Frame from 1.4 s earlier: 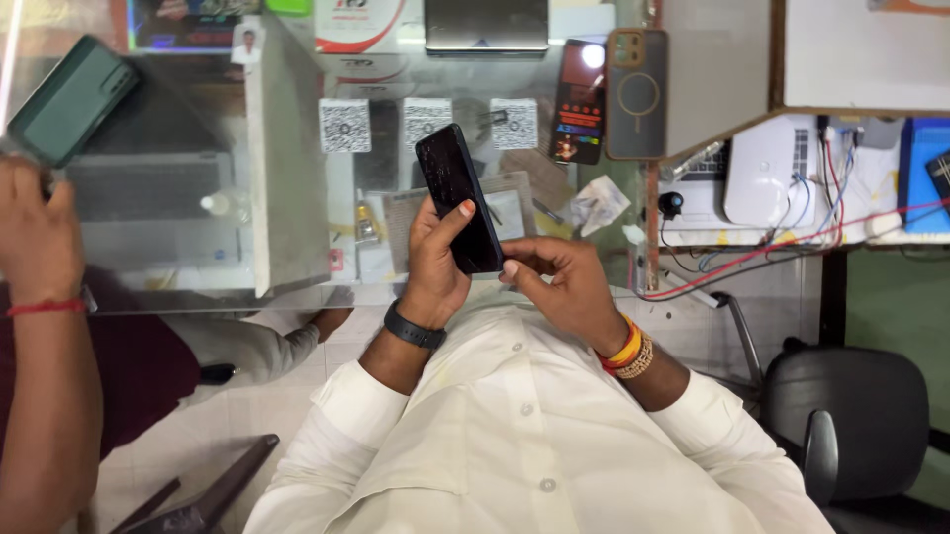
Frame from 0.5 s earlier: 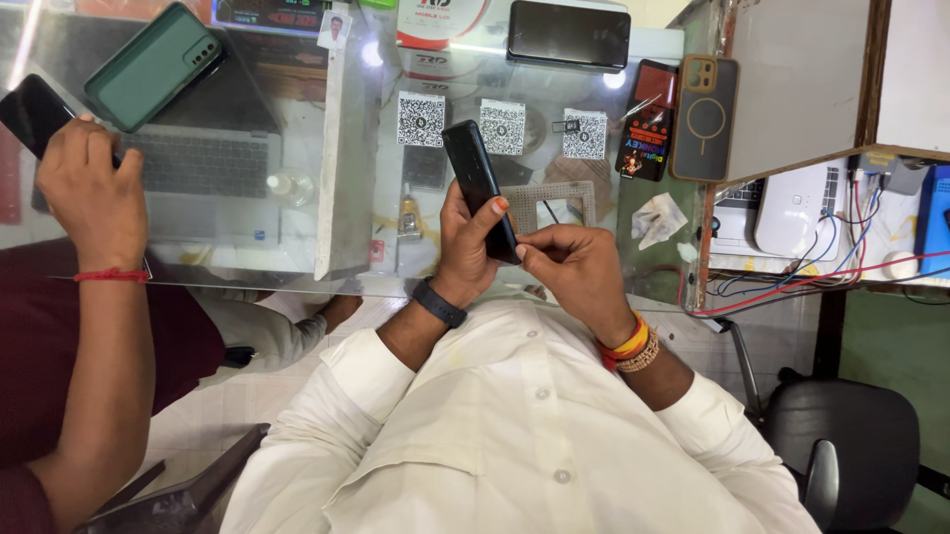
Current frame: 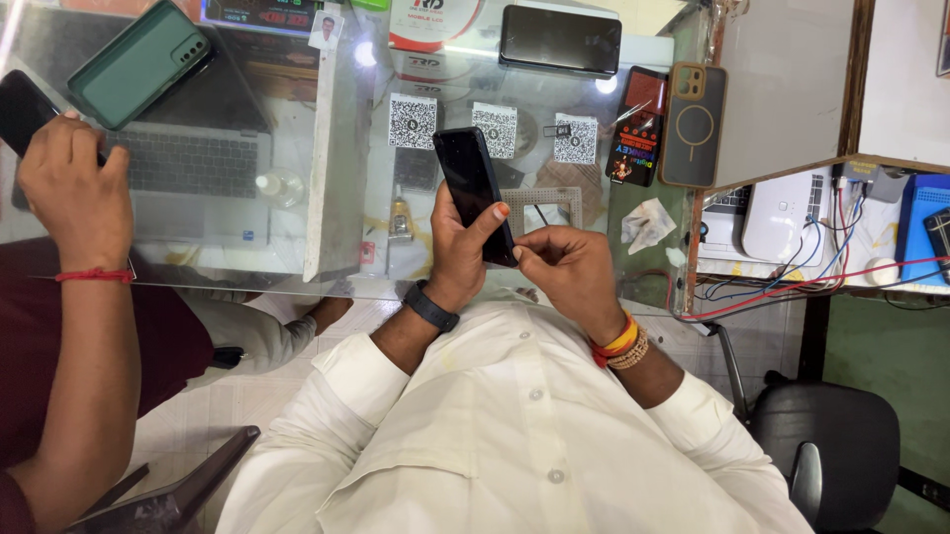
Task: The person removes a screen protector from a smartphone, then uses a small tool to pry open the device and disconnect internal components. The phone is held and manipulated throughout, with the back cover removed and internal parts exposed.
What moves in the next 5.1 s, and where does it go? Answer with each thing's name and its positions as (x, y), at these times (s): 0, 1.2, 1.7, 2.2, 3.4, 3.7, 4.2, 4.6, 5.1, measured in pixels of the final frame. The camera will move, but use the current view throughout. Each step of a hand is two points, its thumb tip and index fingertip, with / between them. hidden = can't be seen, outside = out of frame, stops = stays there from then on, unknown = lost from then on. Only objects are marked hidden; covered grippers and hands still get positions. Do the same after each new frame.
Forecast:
dark blue smartphone: (475, 196) (479, 195) (487, 204) (495, 214) (509, 220) (510, 218) (507, 219) (506, 242) (482, 230)
left hand: (504, 200)/(484, 172) (494, 194)/(480, 179) (502, 205)/(489, 197) (513, 225)/(490, 200) (531, 244)/(509, 205) (535, 243)/(508, 207) (519, 257)/(490, 208) (514, 272)/(474, 231) (452, 210)/(511, 249)
right hand: (518, 250)/(513, 244) (510, 229)/(503, 220) (521, 222)/(518, 198) (534, 202)/(524, 193) (555, 195)/(552, 172) (564, 188)/(551, 173) (563, 224)/(543, 205) (561, 257)/(547, 240) (529, 221)/(541, 172)

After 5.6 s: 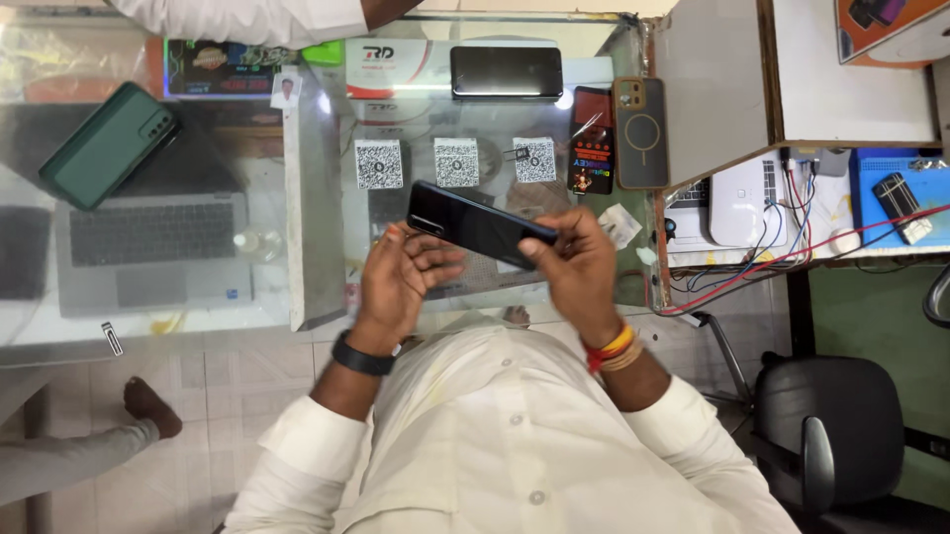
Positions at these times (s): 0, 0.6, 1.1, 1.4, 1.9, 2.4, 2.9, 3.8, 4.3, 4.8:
dark blue smartphone: (481, 225) (436, 262) (406, 259) (371, 287) (280, 271) (275, 267) (280, 264) (299, 246) (304, 242) (307, 229)
thin plastic card with red and black print: (591, 141) (601, 136) (548, 194) (523, 197) (488, 200) (480, 195) (492, 188) (455, 324) (431, 378) (442, 217)
left hand: (383, 220)/(434, 223) (419, 233)/(411, 221) (397, 231)/(388, 212) (380, 257)/(380, 239) (292, 240)/(294, 226) (284, 235)/(286, 218) (289, 232)/(290, 217) (292, 212)/(287, 188) (284, 203)/(292, 187) (295, 195)/(286, 178)
right hand: (524, 242)/(538, 229) (564, 197)/(581, 163) (544, 222)/(548, 194) (518, 229)/(528, 211) (435, 237)/(432, 226) (422, 156)/(413, 124) (469, 176)/(506, 163) (482, 348)/(458, 333) (424, 380)/(441, 328) (391, 257)/(392, 245)

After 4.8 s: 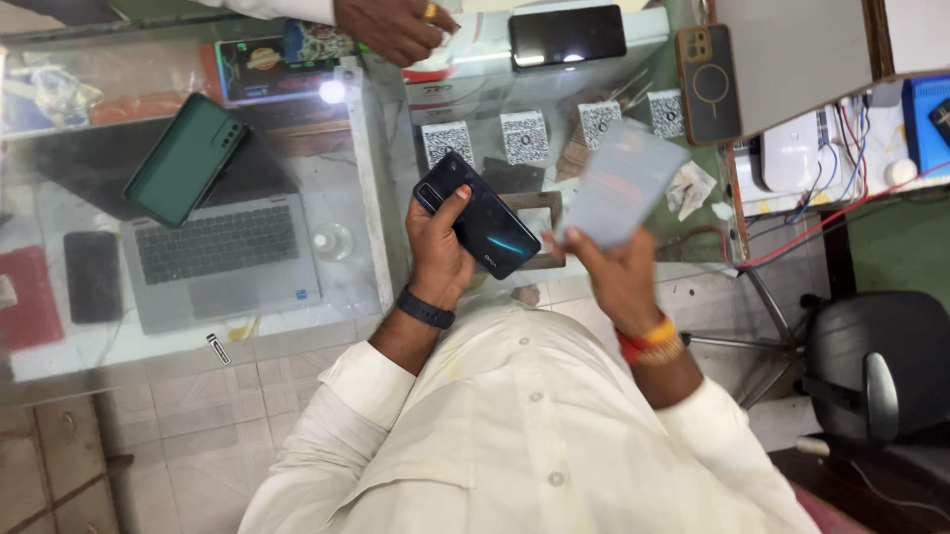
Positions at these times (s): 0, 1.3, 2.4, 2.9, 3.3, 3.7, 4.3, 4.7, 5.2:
thin plastic card with red and black print: (620, 187) (561, 202) (512, 226) (521, 212) (505, 220) (499, 222) (503, 229) (520, 230) (525, 246)
right hand: (573, 232)/(569, 221) (525, 214)/(532, 206) (516, 222)/(522, 210) (518, 214)/(519, 203) (511, 215)/(518, 203) (510, 212)/(513, 199) (507, 217)/(514, 205) (512, 228)/(522, 215) (516, 235)/(520, 218)

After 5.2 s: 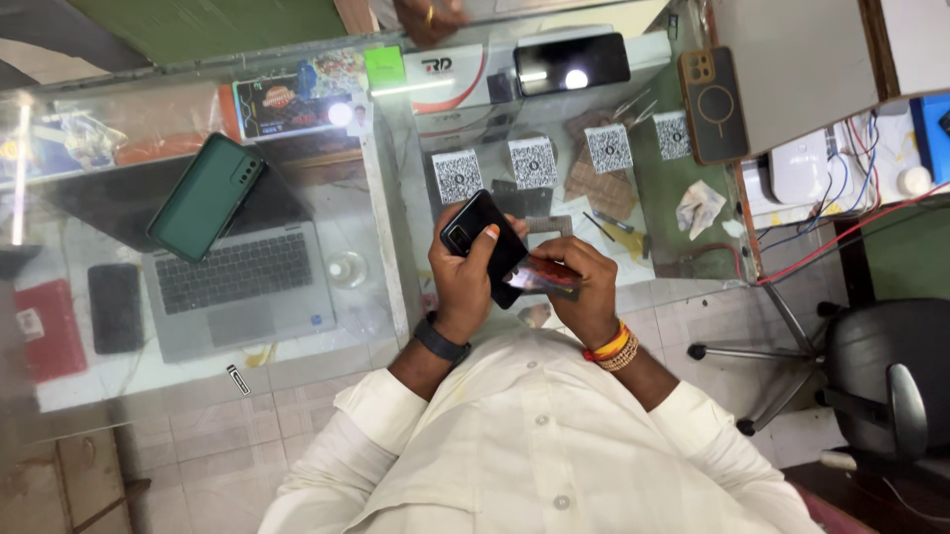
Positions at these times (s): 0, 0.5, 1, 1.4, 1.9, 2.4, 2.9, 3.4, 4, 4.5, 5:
thin plastic card with red and black print: (545, 277) (560, 245) (552, 244) (572, 211) (562, 220) (566, 257) (566, 256) (562, 231) (564, 221) (575, 266) (561, 295)
left hand: (491, 231)/(481, 208) (485, 225)/(488, 214) (487, 226)/(489, 213) (492, 226)/(501, 215) (486, 223)/(491, 216) (478, 227)/(487, 219) (476, 232)/(488, 225) (484, 231)/(494, 223) (493, 230)/(500, 223) (473, 230)/(486, 222) (446, 232)/(447, 214)
right hand: (535, 266)/(539, 250) (532, 262)/(531, 247) (524, 254)/(524, 241) (526, 248)/(526, 230) (532, 269)/(525, 239) (535, 286)/(535, 270) (528, 283)/(531, 264) (516, 267)/(515, 246) (537, 277)/(530, 248) (536, 292)/(544, 276) (550, 275)/(553, 254)

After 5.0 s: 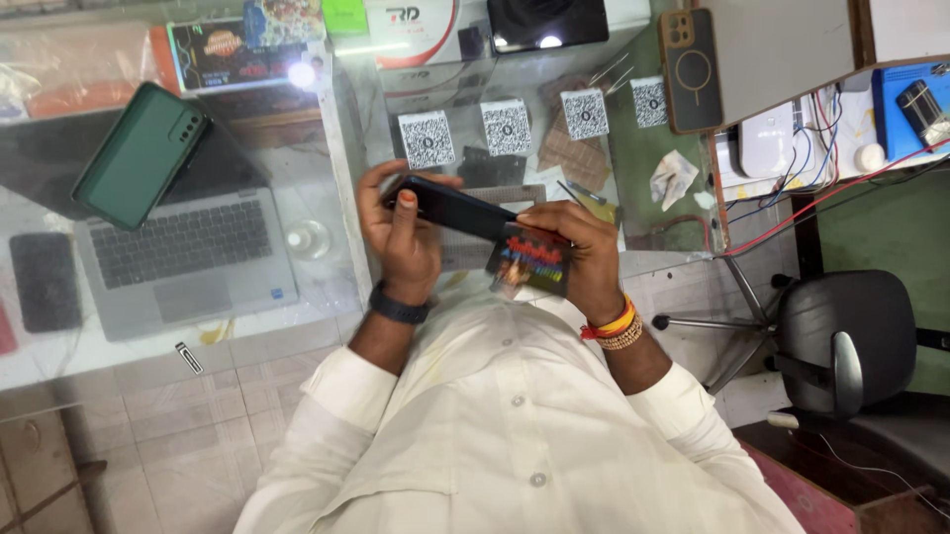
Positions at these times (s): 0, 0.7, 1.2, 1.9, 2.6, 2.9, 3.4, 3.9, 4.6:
thin plastic card with red and black print: (530, 260) (503, 274) (505, 256) (600, 214) (542, 252) (519, 223) (513, 267) (572, 253) (578, 261)
left hand: (407, 190)/(408, 170) (428, 190)/(419, 202) (464, 224)/(476, 220) (475, 226)/(489, 219) stops
right hand: (518, 239)/(522, 216) (502, 247)/(505, 226) (507, 236)/(505, 215) (544, 223)/(545, 216) (526, 238)/(522, 209) (533, 223)/(517, 211) (518, 242)/(511, 219) (530, 233)/(533, 213) (524, 233)/(534, 225)

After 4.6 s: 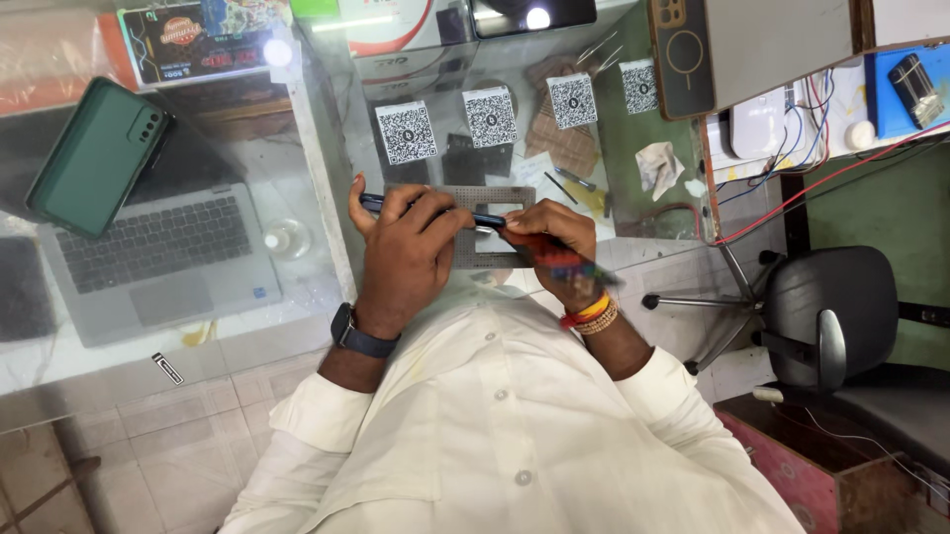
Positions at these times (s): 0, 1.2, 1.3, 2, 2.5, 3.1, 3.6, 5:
dark blue smartphone: (433, 212) (431, 211) (432, 208) (432, 217) (432, 213) (430, 210) (435, 217) (476, 204)
thin plastic card with red and black print: (561, 261) (519, 243) (526, 239) (527, 274) (537, 219) (562, 218) (546, 268) (581, 201)
left hand: (451, 228)/(469, 223) (449, 228)/(465, 222) (450, 224)/(466, 218) (448, 232)/(464, 229) (467, 233)/(455, 191) (473, 233)/(443, 187) (459, 239)/(416, 205) (490, 220)/(480, 216)
right hand: (505, 232)/(515, 225) (501, 235)/(508, 229) (499, 230)/(507, 225) (496, 248)/(501, 238) (508, 224)/(512, 213) (505, 231)/(506, 218) (481, 228)/(492, 214) (521, 197)/(521, 186)

